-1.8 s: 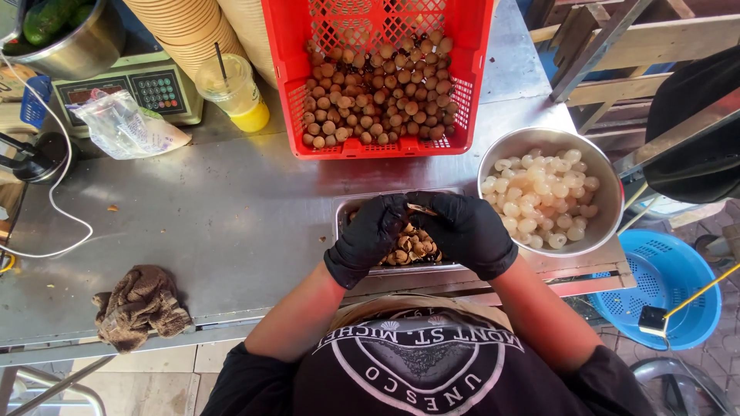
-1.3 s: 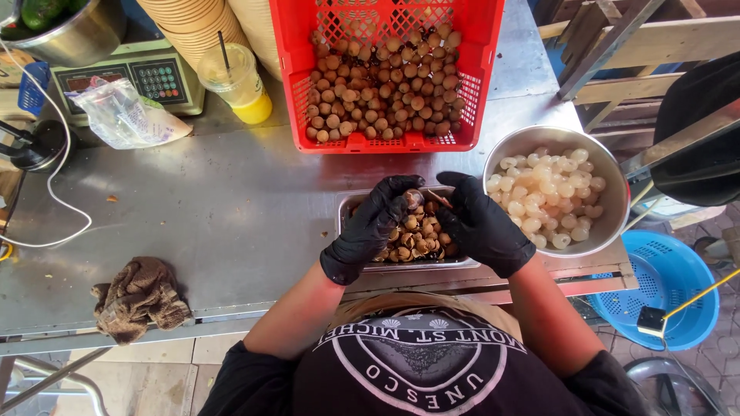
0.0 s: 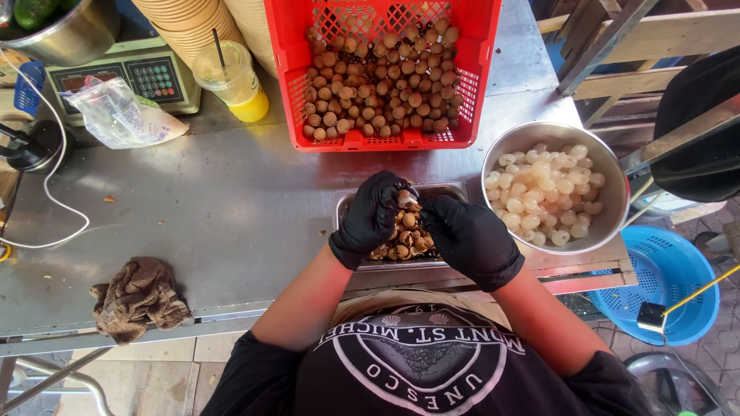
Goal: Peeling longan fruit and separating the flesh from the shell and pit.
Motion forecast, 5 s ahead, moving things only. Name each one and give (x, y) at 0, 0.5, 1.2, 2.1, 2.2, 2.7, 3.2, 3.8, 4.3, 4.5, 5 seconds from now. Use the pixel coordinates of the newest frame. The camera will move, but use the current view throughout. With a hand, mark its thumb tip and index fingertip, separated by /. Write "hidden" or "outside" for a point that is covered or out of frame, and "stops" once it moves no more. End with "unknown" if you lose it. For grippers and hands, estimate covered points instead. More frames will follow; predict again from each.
small pitting knife: (417, 206) (419, 203) (424, 203) (427, 203) (433, 207) (429, 201) (456, 186) (470, 184) (432, 208) (443, 217) (471, 216)
longan fruit: (406, 199) (400, 206) (405, 209) (411, 207) (410, 203) (414, 199) (419, 196) (428, 197) (413, 194) (432, 199) (448, 199)
left hand: (398, 197)/(406, 196) (408, 187)/(401, 207) (414, 187)/(407, 212) (396, 205)/(407, 193) (402, 203)/(410, 192) (410, 204)/(415, 199) (406, 194)/(414, 188) (405, 198)/(413, 193) (403, 194)/(409, 192) (422, 204)/(429, 193) (442, 207)/(452, 203)
right hand: (428, 221)/(432, 210) (424, 227)/(421, 217) (430, 223)/(427, 216) (431, 211)/(422, 211) (439, 213)/(432, 211) (417, 215)/(423, 201) (433, 192)/(436, 192) (440, 196)/(438, 191) (428, 214)/(422, 190) (433, 222)/(433, 206) (448, 214)/(447, 196)

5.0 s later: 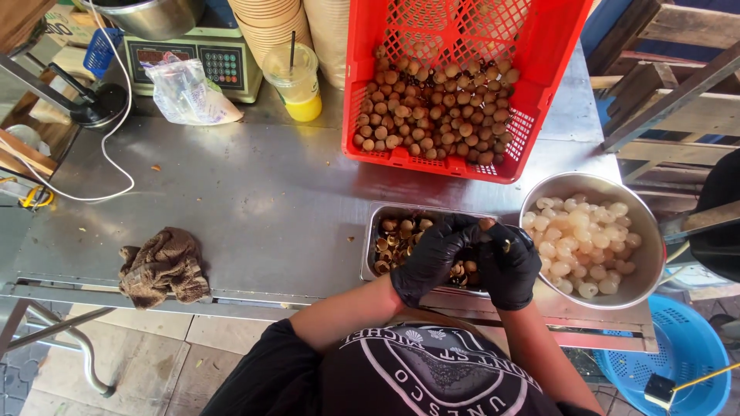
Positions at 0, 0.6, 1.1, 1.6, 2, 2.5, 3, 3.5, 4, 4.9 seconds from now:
small pitting knife: (506, 245) (634, 225) (576, 223) (574, 243) (548, 238) (543, 241) (528, 233) (505, 226) (493, 227) (474, 227)
longan fruit: hidden hidden hidden hidden hidden hidden (499, 91) (483, 204) (477, 207) (467, 211)
left hand: (481, 230)/(490, 229) (394, 185)/(398, 187) (339, 150)/(315, 131) (364, 132)/(368, 122) (367, 210)/(379, 198) (521, 89)/(533, 76) (498, 99)/(505, 83) (477, 204)/(489, 194) (472, 219)/(480, 207) (461, 222)/(467, 199)
right hand: (483, 239)/(486, 222) (626, 244)/(638, 216) (557, 242)/(573, 212) (555, 262)/(571, 229) (535, 257)/(546, 223) (549, 259)/(542, 231) (533, 256)/(529, 232) (507, 244)/(510, 204) (501, 255)/(487, 212) (487, 254)/(489, 226)

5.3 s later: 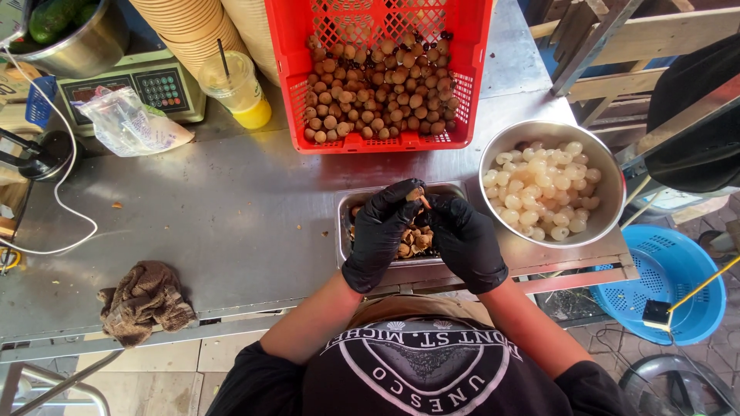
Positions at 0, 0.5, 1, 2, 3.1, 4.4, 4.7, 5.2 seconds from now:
small pitting knife: (425, 202) (423, 204) (416, 214) (424, 205) (417, 196) (438, 195) (427, 205) (486, 202)
longan fruit: (415, 194) (415, 199) (403, 219) (414, 205) (404, 199) (420, 208) (418, 208) (451, 203)
left hand: (415, 208)/(416, 186) (411, 199)/(420, 189) (418, 200)/(420, 209) (404, 205)/(411, 194) (399, 207)/(401, 190) (402, 203)/(406, 193) (410, 208)/(412, 198) (417, 216)/(420, 206)
right hand: (434, 228)/(430, 211) (435, 223)/(431, 204) (429, 229)/(422, 219) (435, 219)/(435, 214) (411, 218)/(412, 190) (420, 206)/(422, 191) (418, 222)/(420, 202) (465, 213)/(464, 197)

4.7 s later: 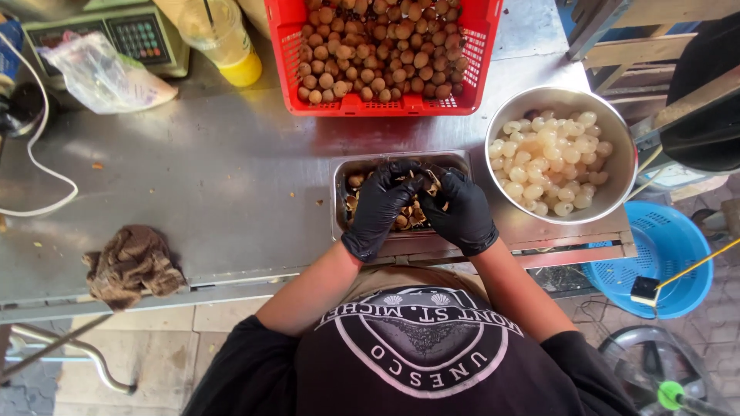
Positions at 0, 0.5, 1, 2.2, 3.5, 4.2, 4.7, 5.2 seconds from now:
small pitting knife: (434, 180) (495, 179) (541, 181) (531, 235) (434, 183) (417, 193) (415, 200) (405, 210)
longan fruit: (423, 183) (458, 179) hidden hidden hidden hidden hidden hidden
longan fruit: hidden hidden hidden hidden (409, 198) (406, 187) (405, 192) (398, 209)
left hand: (415, 183)/(417, 172) (421, 192)/(425, 181) (415, 47)/(411, 37) (405, 189)/(415, 178) (402, 199)/(407, 188) (405, 196)/(406, 175) (403, 195)/(410, 182) (403, 184)/(401, 199)
right hand: (422, 198)/(425, 177) (472, 190)/(472, 173) (535, 190)/(530, 169) (442, 211)/(413, 177) (434, 197)/(435, 181) (431, 213)/(424, 194) (426, 217)/(425, 206) (420, 222)/(423, 219)

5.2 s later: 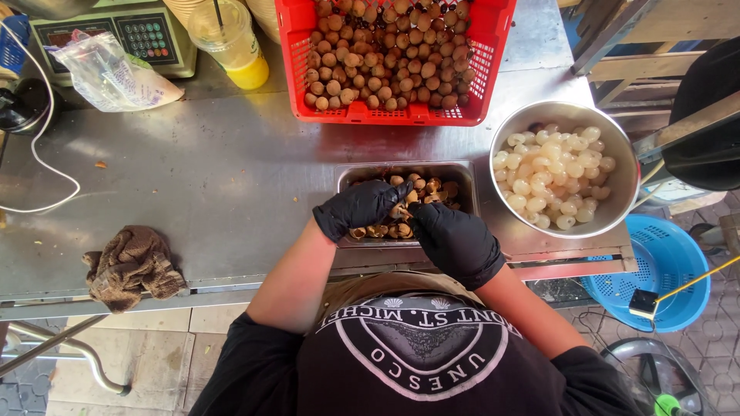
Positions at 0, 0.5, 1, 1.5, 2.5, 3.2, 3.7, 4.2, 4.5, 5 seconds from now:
small pitting knife: (406, 211) (416, 205) (417, 207) (439, 180) (448, 182) (478, 181) (583, 176) (451, 206) (458, 202) (457, 186)
longan fruit: (398, 210) (412, 196) (408, 200) (420, 192) (425, 190) (443, 189) hidden hidden hidden hidden
left hand: (404, 186)/(401, 201) (406, 194)/(407, 199) (396, 191)/(406, 191) (415, 197)/(421, 182) (414, 194)/(417, 175) (415, 194)/(424, 182) (405, 160)/(407, 133) (454, 57)/(463, 46) (467, 73)/(467, 63) (430, 76)/(440, 54)
right hand: (421, 224)/(423, 221) (426, 215)/(425, 209) (428, 213)/(423, 211) (438, 198)/(435, 186) (426, 202)/(429, 185) (454, 191)/(461, 181) (562, 180)/(560, 175) (447, 220)/(448, 207) (457, 217)/(455, 195) (470, 207)/(465, 183)

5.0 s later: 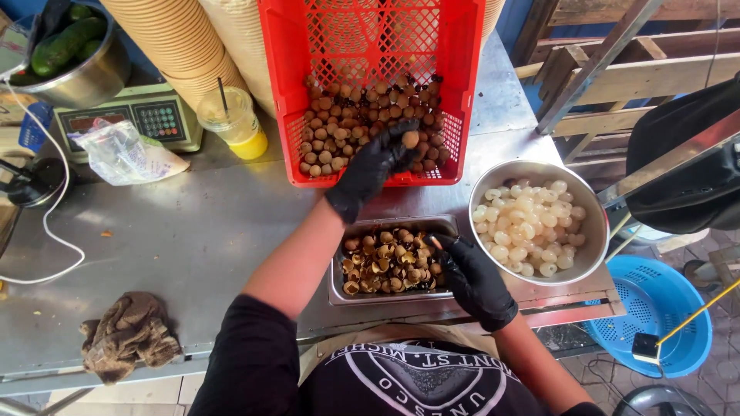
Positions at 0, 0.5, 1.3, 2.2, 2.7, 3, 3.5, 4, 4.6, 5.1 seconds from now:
small pitting knife: (436, 244) (415, 253) hidden (412, 244) (406, 250) (399, 258) (398, 256) (402, 256) (419, 238) (436, 233)
longan fruit: (410, 139) (399, 235) (399, 249) (394, 237) (395, 244) (394, 257) (392, 255) (392, 255) (400, 243) (409, 246)
left hand: (405, 147)/(412, 128) (393, 239)/(410, 223) (396, 251)/(406, 234) (395, 251)/(395, 222) (390, 251)/(400, 230) (391, 253)/(400, 248) (396, 259)/(398, 255) (383, 245)/(392, 251) (396, 252)/(401, 236) (390, 248)/(395, 240)
right hand: (450, 264)/(444, 241) (430, 273)/(409, 226) (424, 257)/(410, 228) (424, 265)/(421, 248) (416, 267)/(412, 250) (416, 270)/(415, 264) (413, 270)/(407, 258) (407, 269)/(401, 266) (417, 255)/(413, 243) (422, 239)/(417, 232)

